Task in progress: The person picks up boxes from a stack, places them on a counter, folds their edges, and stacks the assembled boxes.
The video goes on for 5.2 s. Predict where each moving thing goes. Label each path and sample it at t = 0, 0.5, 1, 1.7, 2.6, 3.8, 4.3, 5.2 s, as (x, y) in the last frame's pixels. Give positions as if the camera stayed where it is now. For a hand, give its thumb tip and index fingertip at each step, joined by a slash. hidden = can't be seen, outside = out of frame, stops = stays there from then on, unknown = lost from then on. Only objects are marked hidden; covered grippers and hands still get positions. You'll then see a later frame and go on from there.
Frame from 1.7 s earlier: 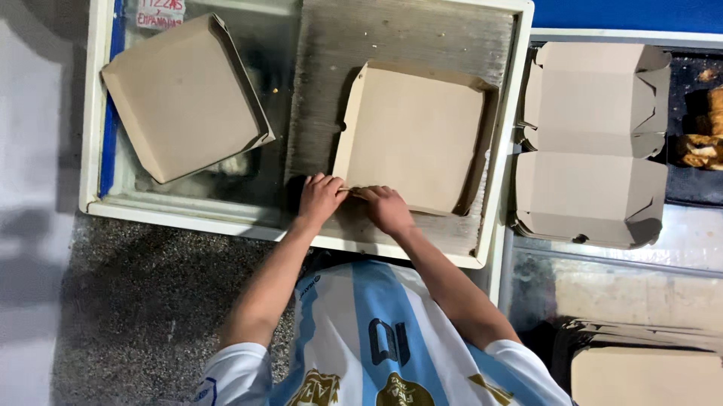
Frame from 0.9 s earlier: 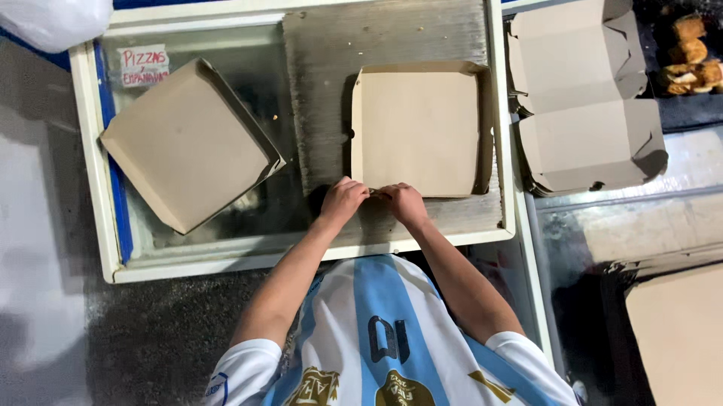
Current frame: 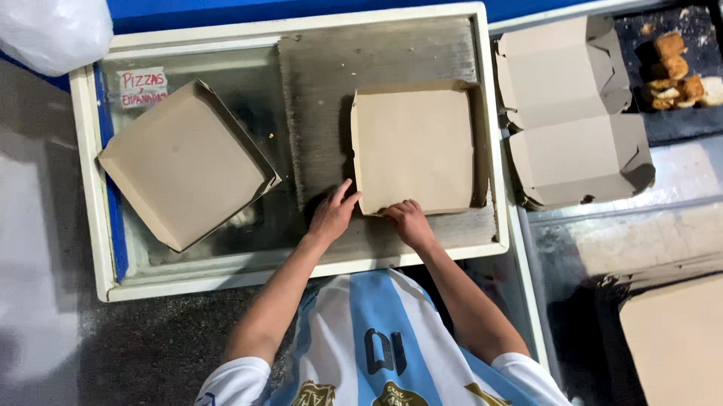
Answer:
brown cardboard pizza box lid: (418, 149) (423, 147) (414, 154) (285, 140) (175, 174) (179, 162) (173, 168) (192, 160)
left hand: (352, 206)/(359, 193) (367, 202)/(355, 187) (367, 205)/(353, 199) (240, 222)/(230, 219) (55, 192)/(69, 174) (117, 186)/(112, 182) (156, 234)/(168, 250) (164, 229)/(166, 237)
right hand: (385, 218)/(383, 214) (453, 190)/(454, 178) (473, 184)/(475, 180) (364, 162)/(369, 150) (228, 97)/(216, 92) (224, 123)/(235, 111) (242, 168)/(275, 171) (270, 178)/(288, 180)

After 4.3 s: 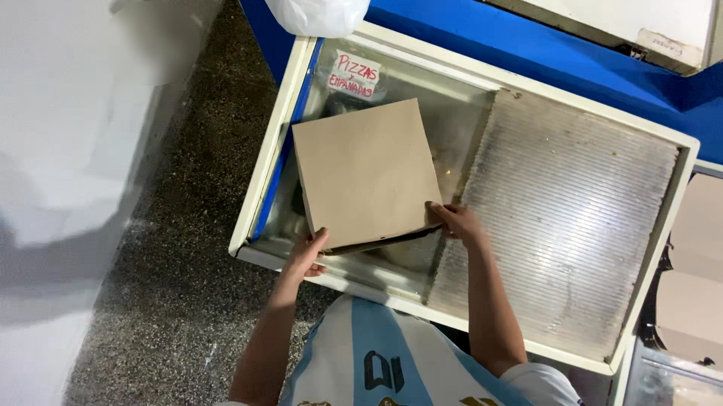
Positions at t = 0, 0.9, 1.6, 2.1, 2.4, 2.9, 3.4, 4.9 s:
brown cardboard pizza box lid: (367, 174) (374, 165) (372, 161) (372, 159) (375, 155) (371, 141) stops
left hand: (327, 228)/(313, 237) (319, 217)/(311, 223) (316, 215)/(302, 213) (311, 201)/(301, 197) (304, 191)/(298, 187) (294, 187)/(284, 184) (423, 293)/(420, 293) outside
right hand: (429, 202)/(441, 209) (431, 212)/(437, 217) (428, 212)/(436, 211) (425, 213)/(430, 215) (423, 213)/(424, 215) (428, 231)/(427, 234) (439, 362)/(446, 364) outside

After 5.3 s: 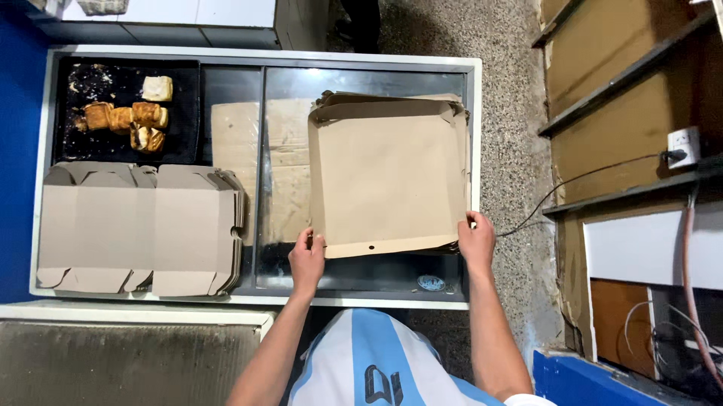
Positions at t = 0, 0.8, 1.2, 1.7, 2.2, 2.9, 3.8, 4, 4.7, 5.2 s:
brown cardboard pizza box tray with round hole: (389, 178) (303, 251) (227, 369) outside outside outside outside outside outside outside
left hand: (318, 237)/(316, 230) (256, 349)/(248, 342) outside outside outside outside outside outside outside outside
right hand: (463, 221)/(466, 213) (409, 267)/(408, 250) (327, 338)/(316, 319) outside/(223, 404) outside outside outside/(226, 405) outside outside/(224, 405) outside/(207, 404)

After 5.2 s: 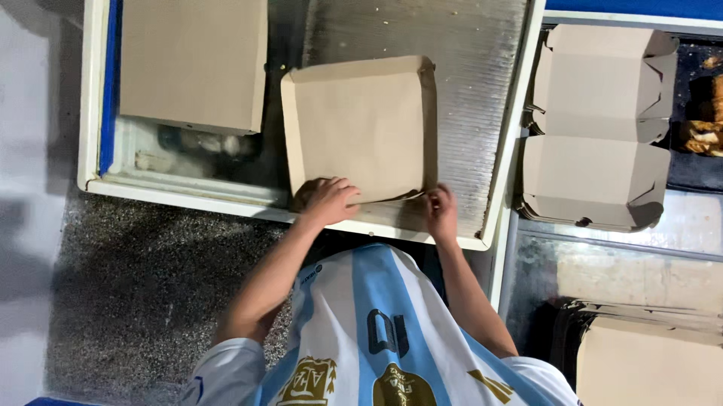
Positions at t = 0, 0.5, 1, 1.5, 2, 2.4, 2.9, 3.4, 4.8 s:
brown cardboard pizza box tray with round hole: (359, 132) (368, 141) (359, 118) (357, 115) (356, 111) (360, 109) (384, 119) (395, 124) (389, 116)
left hand: (359, 207)/(359, 196) (326, 214)/(329, 209) (352, 199)/(347, 197) (352, 198)/(351, 198) (353, 198)/(352, 196) (360, 200)/(360, 194) (311, 183)/(324, 169) (350, 191)/(350, 193) (378, 193)/(371, 188)
right hand: (423, 196)/(427, 193) (395, 209)/(400, 198) (358, 224)/(361, 220) (364, 211)/(365, 210) (358, 209)/(363, 206) (377, 207)/(377, 203) (435, 198)/(432, 189) (349, 218)/(352, 198) (389, 211)/(396, 209)

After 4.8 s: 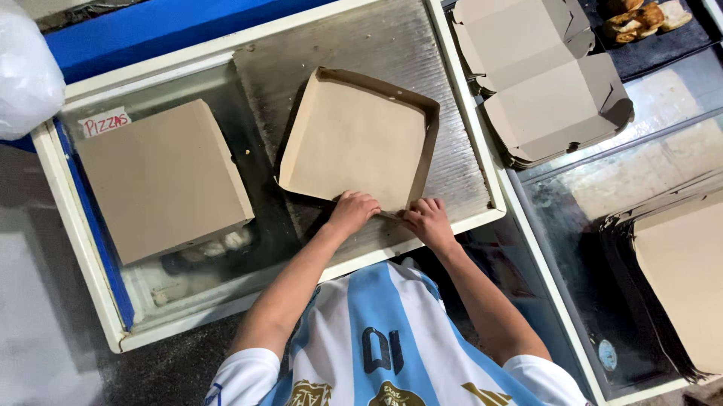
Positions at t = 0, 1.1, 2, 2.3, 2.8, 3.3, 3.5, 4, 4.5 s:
left hand: (383, 212)/(375, 211) (386, 212)/(379, 212) (324, 231)/(328, 228) (359, 227)/(356, 229) (356, 230)/(352, 218) (373, 219)/(365, 217) (371, 220)/(365, 216) (329, 212)/(327, 212) (308, 192)/(287, 172)
right hand: (401, 222)/(407, 218) (402, 218)/(400, 214) (403, 205)/(400, 192) (365, 235)/(361, 227) (381, 232)/(380, 228) (381, 229)/(383, 227) (382, 229)/(384, 224) (413, 218)/(407, 208) (414, 206)/(441, 184)

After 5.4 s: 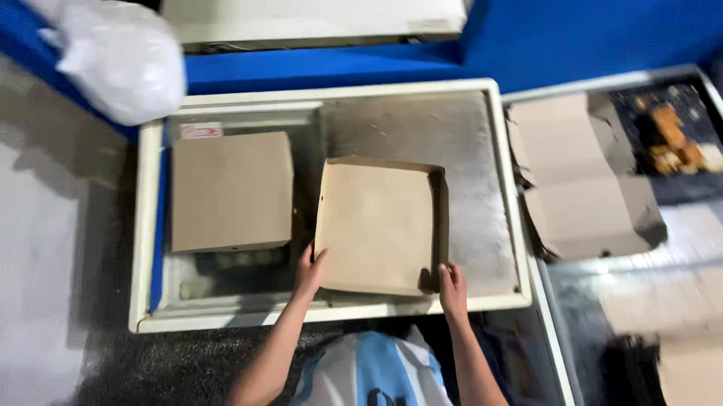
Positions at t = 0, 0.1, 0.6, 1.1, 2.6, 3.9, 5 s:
brown cardboard pizza box tray with round hole: (382, 227) (362, 223) (249, 206) (219, 192) (197, 165) hidden hidden
left hand: (335, 247)/(320, 241) (311, 250)/(296, 247) (199, 247)/(196, 246) (181, 220)/(177, 220) (237, 252)/(232, 237) outside/(591, 405) (690, 361)/(708, 351)
right hand: (443, 265)/(443, 262) (430, 256)/(429, 253) (324, 223)/(327, 221) (278, 213)/(288, 212) (337, 311)/(328, 320) outside outside

